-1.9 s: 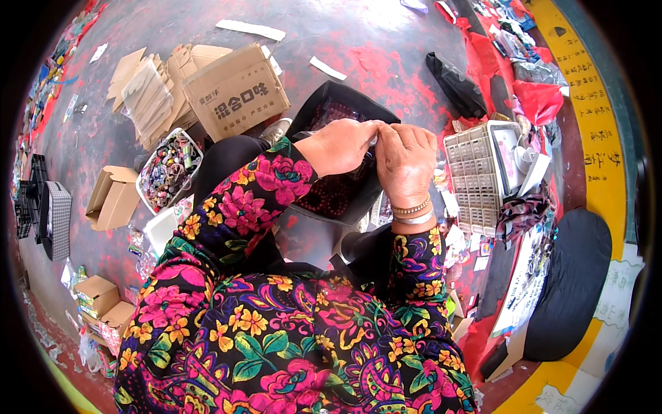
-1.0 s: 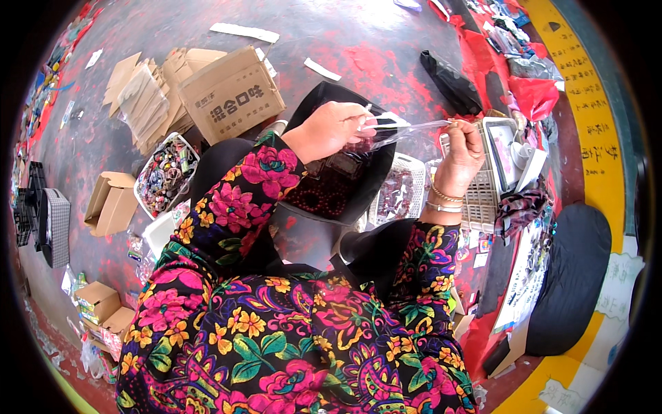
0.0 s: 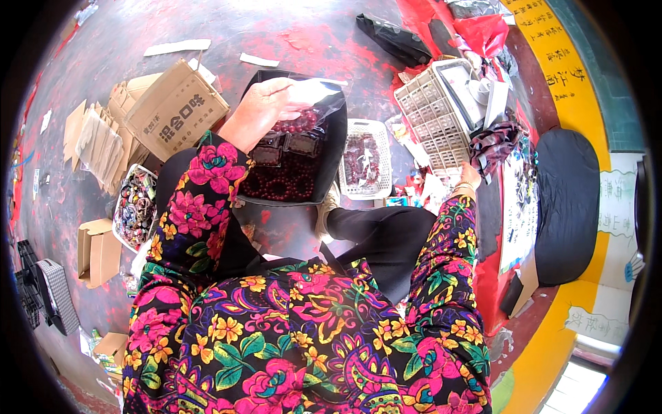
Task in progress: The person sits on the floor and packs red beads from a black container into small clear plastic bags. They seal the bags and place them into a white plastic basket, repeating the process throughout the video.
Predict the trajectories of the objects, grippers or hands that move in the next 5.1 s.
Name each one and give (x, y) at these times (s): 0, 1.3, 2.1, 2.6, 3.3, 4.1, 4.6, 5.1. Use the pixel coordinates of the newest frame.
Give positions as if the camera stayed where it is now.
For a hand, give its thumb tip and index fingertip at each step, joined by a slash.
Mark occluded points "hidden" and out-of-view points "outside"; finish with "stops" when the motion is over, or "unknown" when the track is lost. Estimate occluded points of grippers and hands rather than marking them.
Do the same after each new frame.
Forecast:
clear plastic bag with red bead bracelet: (308, 107) (315, 109) (316, 111) (313, 113) (326, 120) (324, 128) (321, 129) (323, 118)
left hand: (293, 86)/(305, 90) (302, 89)/(314, 90) (306, 89)/(317, 89) (302, 93)/(313, 92) (312, 93)/(328, 97) (305, 93)/(324, 91) (304, 93)/(314, 96) (318, 103)/(327, 90)
right hand: (463, 164)/(462, 166) (468, 171)/(484, 169) (485, 168)/(479, 166) (497, 156)/(487, 147) (391, 118)/(392, 90) (374, 109)/(365, 101) (378, 116)/(367, 117) (357, 114)/(354, 101)

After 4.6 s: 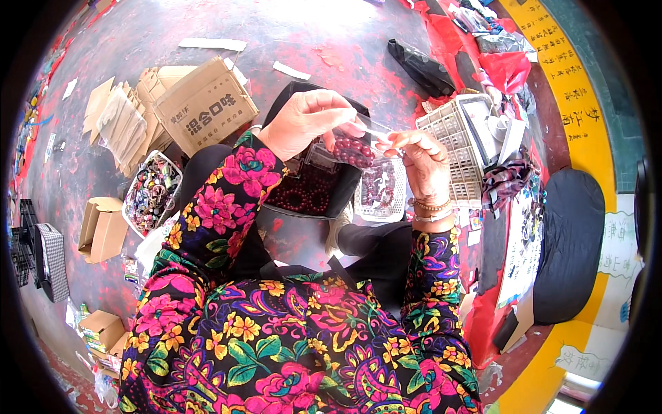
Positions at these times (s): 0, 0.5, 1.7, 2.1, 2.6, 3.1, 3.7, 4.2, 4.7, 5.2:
clear plastic bag with red bead bracelet: (355, 148) (357, 137) (354, 148) (357, 140) (344, 110) (379, 106) (356, 131) (377, 122) stops
left hand: (344, 112)/(353, 116) (354, 123)/(364, 111) (351, 118)/(359, 121) (339, 103)/(352, 109) (294, 70)/(308, 64) (318, 86)/(333, 78) (326, 86)/(340, 94) (334, 87)/(342, 96) (335, 98)/(342, 106) (334, 106)/(339, 107)
right hand: (408, 143)/(399, 143) (389, 138)/(387, 126) (402, 146)/(402, 141) (416, 141)/(407, 119) (386, 135)/(371, 120) (421, 123)/(416, 114) (391, 132)/(389, 117) (410, 128)/(411, 122) (414, 126)/(419, 117) (409, 126)/(411, 115)

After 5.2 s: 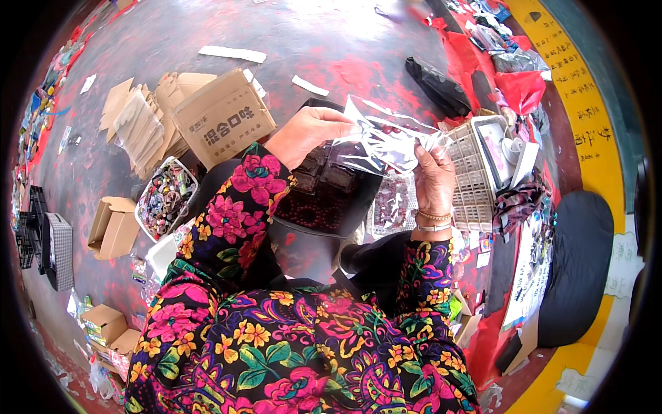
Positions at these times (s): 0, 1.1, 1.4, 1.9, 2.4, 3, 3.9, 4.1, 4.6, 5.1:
clear plastic bag with red bead bracelet: (388, 141) (386, 144) (391, 150) (428, 185) hidden hidden hidden hidden hidden hidden
left hand: (349, 126)/(355, 128) (355, 133)/(364, 135) (367, 140)/(374, 140) (354, 126)/(362, 127) unknown
right hand: (421, 148)/(423, 137) (428, 149)/(421, 151) (418, 163)/(416, 156) (442, 197)/(439, 194) (412, 224)/(408, 226) (438, 144)/(428, 141) (364, 192)/(363, 182) (361, 192)/(359, 183) (360, 195)/(358, 185) (357, 197)/(354, 187)

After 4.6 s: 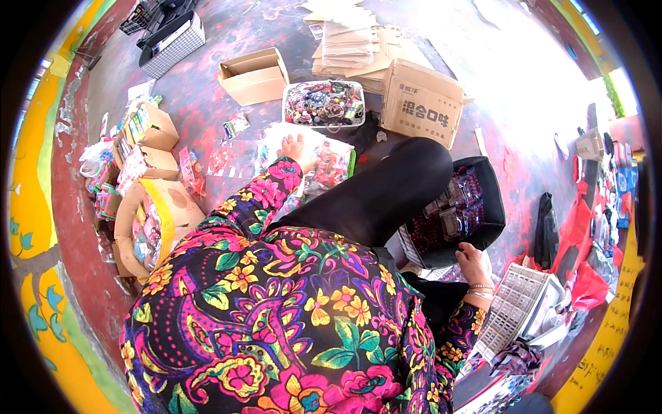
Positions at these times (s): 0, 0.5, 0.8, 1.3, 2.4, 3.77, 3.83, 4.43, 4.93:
empty clear plastic bag: hidden hidden hidden hidden hidden (309, 157) (309, 157) (308, 161) (322, 142)
left hand: (316, 159)/(297, 135) (310, 157)/(297, 140) (308, 154)/(296, 143) (307, 150)/(297, 146) (309, 138)/(305, 137) (300, 201)/(292, 208) (298, 202)/(290, 209) (305, 176)/(299, 189) (335, 168)/(327, 165)
right hand: (459, 253)/(463, 245) (457, 253)/(460, 244) (457, 252)/(460, 244) (456, 253)/(460, 244) (453, 253)/(457, 244) (450, 253)/(453, 245) stops

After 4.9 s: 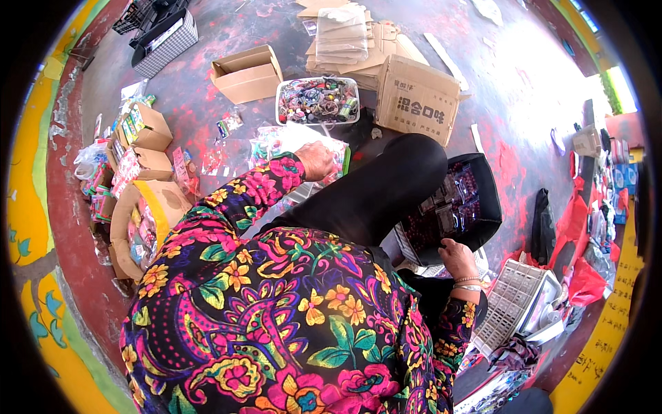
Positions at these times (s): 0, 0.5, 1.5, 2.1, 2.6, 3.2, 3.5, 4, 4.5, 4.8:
empty clear plastic bag: (316, 140) (315, 135) (414, 103) (503, 207) (507, 209) (501, 198) (473, 227) (474, 226) (505, 196) (497, 202)
left hand: (329, 166)/(322, 163) (329, 157)/(321, 157) (385, 82)/(377, 105) (505, 170)/(512, 178) (497, 170)/(500, 175) (502, 173)/(505, 176) (486, 214)/(484, 218) (486, 214)/(488, 215) (492, 223)/(502, 226) (487, 217)/(490, 212)
right hand: (441, 250)/(444, 241) (439, 249)/(443, 242) (467, 221)/(460, 199) (500, 246)/(497, 235) (501, 253)/(500, 246) (497, 249)/(497, 244) (496, 240)/(508, 235) (500, 242)/(503, 240) (509, 243)/(500, 236) (512, 247)/(505, 245)

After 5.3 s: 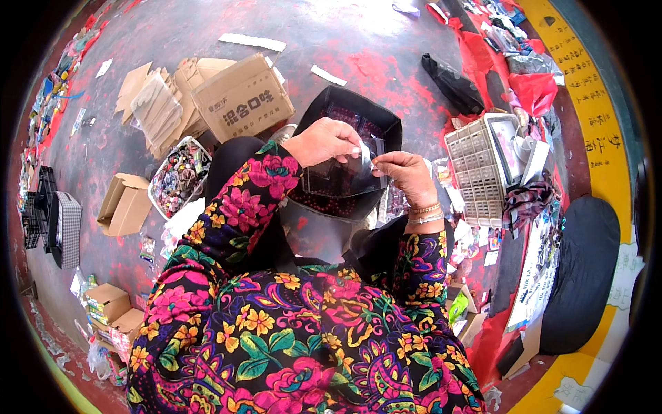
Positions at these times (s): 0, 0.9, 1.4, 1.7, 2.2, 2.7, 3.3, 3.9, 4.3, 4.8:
empty clear plastic bag: (343, 173) (348, 174) (352, 173) (352, 175) (358, 158) (363, 146) (345, 113) (351, 119) (328, 97) (372, 125)
red bead bracelet: hidden hidden hidden hidden hidden hidden hidden (317, 204) (347, 146) (419, 136)
left hand: (356, 151)/(360, 151) (356, 149)/(364, 152) (359, 153)/(367, 153) (364, 159)/(368, 159) (354, 148)/(354, 148) (346, 132)/(352, 127) (323, 107)/(321, 103) (329, 120)/(329, 118) (314, 89)/(315, 89) (357, 113)/(355, 115)
right hand: (381, 164)/(377, 161) (373, 165)/(368, 161) (371, 162)/(371, 161) (367, 161)/(371, 162) (359, 160)/(367, 159) (383, 145)/(385, 142) (333, 206)/(325, 203) (327, 214)/(326, 213) (358, 153)/(352, 147) (446, 131)/(436, 114)

